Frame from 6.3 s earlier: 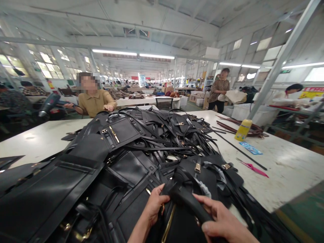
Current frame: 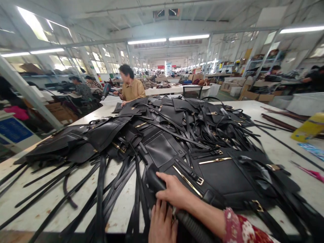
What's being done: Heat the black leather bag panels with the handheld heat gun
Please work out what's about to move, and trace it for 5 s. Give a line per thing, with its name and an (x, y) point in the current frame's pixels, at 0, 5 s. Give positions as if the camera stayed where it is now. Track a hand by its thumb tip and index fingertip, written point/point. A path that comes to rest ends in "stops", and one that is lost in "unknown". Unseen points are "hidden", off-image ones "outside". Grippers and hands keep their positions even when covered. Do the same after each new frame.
black leather panel with gold zipper: (182, 189) (255, 177)

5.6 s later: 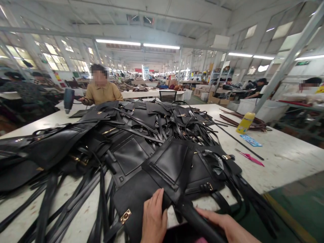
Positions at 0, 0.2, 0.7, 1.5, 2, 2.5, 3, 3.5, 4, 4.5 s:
black heat gun nozzle with hose: (198, 221) (192, 203) (192, 206) (192, 197) (205, 176) (239, 189) (215, 185) (217, 186) (205, 169) (197, 162)
black leather panel with flap and clasp: (157, 179) (156, 180) (155, 180) (154, 179) (151, 182) (151, 184) (151, 182) (152, 187) (157, 193) (158, 196)
left hand: (161, 210)/(163, 190) (161, 212)/(162, 190) (162, 211)/(164, 193) (163, 209)/(165, 195) (148, 212)/(159, 204) (189, 190)/(198, 177) (191, 189)/(195, 184) (192, 196)/(197, 194) (200, 187)/(196, 170) (202, 190)/(196, 172)
right hand: outside/(192, 211) (202, 225)/(189, 189) (199, 222)/(186, 193) (195, 209)/(183, 185) (204, 184)/(199, 163) (244, 203)/(237, 178) (216, 192)/(211, 171) (220, 198)/(213, 173) (201, 170)/(196, 157) (196, 163)/(192, 153)

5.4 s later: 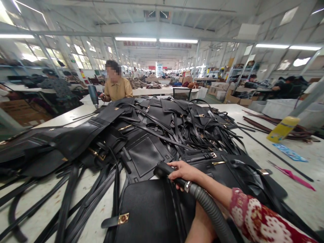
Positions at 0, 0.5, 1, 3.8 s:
black heat gun nozzle with hose: (172, 175) (168, 183) (181, 204) hidden
black leather panel with gold zipper: (223, 175) (223, 175) (223, 175) (227, 182)
black leather panel with flap and clasp: (173, 215) (171, 219) (174, 225) (110, 139)
right hand: (172, 179)/(166, 166) (168, 189)/(163, 170) (184, 225)/(174, 188) unknown

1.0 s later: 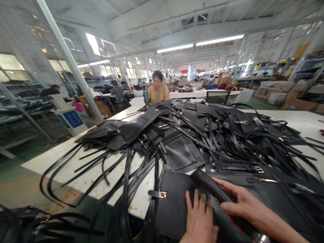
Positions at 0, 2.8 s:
black leather panel with flap and clasp: (208, 213) (160, 130)
left hand: (223, 233)/(213, 201) (233, 200)/(241, 200)

